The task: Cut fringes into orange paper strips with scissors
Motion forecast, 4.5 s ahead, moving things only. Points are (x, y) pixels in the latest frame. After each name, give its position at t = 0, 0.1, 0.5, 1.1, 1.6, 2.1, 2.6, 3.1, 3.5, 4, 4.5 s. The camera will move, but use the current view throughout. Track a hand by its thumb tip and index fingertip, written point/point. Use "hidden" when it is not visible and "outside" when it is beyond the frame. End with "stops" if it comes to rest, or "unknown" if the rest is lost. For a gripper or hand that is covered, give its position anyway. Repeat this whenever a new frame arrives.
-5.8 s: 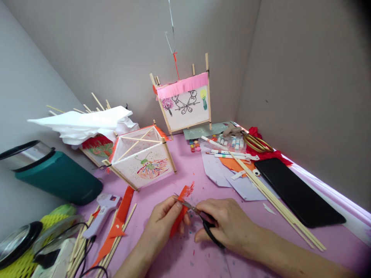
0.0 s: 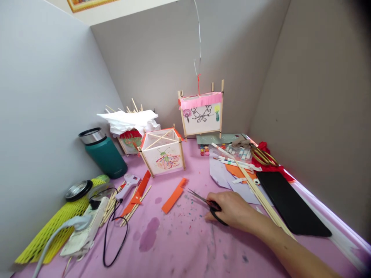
orange paper strip with fringe: (174, 196) (174, 196) (179, 187) (177, 186) (176, 184) (183, 191) (187, 194) stops
black-handled scissors: (209, 204) (208, 204) (208, 203) (211, 198) (208, 195) (206, 201) stops
right hand: (207, 217)/(213, 209) (207, 218)/(213, 210) (206, 217)/(212, 209) (205, 212)/(207, 203) (202, 212)/(201, 198) (201, 221)/(212, 209) (198, 216)/(209, 208) (196, 215)/(207, 207) (195, 213)/(202, 204) stops

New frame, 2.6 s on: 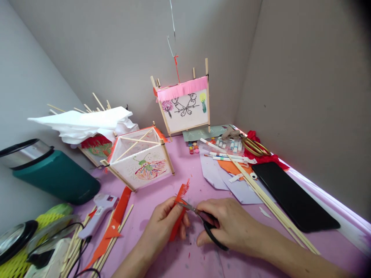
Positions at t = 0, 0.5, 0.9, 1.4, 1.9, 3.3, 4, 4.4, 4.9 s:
right hand: (197, 243)/(209, 226) (195, 243)/(206, 225) (193, 241)/(200, 221) stops

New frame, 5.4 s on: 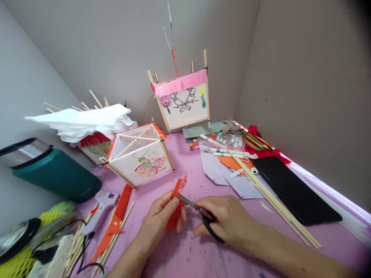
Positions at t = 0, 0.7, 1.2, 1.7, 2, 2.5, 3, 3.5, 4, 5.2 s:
orange paper strip with fringe: (177, 205) (178, 207) (181, 211) (180, 212) (179, 213) (176, 206) (177, 206) (177, 205) (175, 206) (179, 212)
left hand: (184, 197)/(185, 206) (183, 198)/(186, 207) (185, 201)/(191, 211) (184, 203)/(191, 213) (184, 203)/(191, 215) (184, 199)/(184, 208) (184, 199)/(184, 208) (184, 198)/(184, 207) (182, 198)/(186, 207) (185, 205)/(192, 216)

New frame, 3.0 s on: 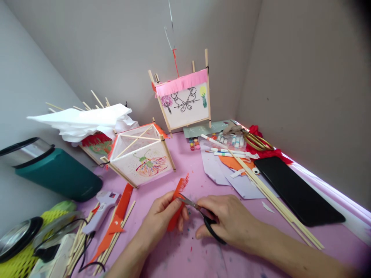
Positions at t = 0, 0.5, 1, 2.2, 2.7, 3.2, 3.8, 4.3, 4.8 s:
left hand: (185, 198)/(185, 208) (185, 198)/(185, 207) (183, 197)/(187, 207) (186, 204)/(193, 215) (187, 204)/(190, 213) (183, 196)/(183, 208) stops

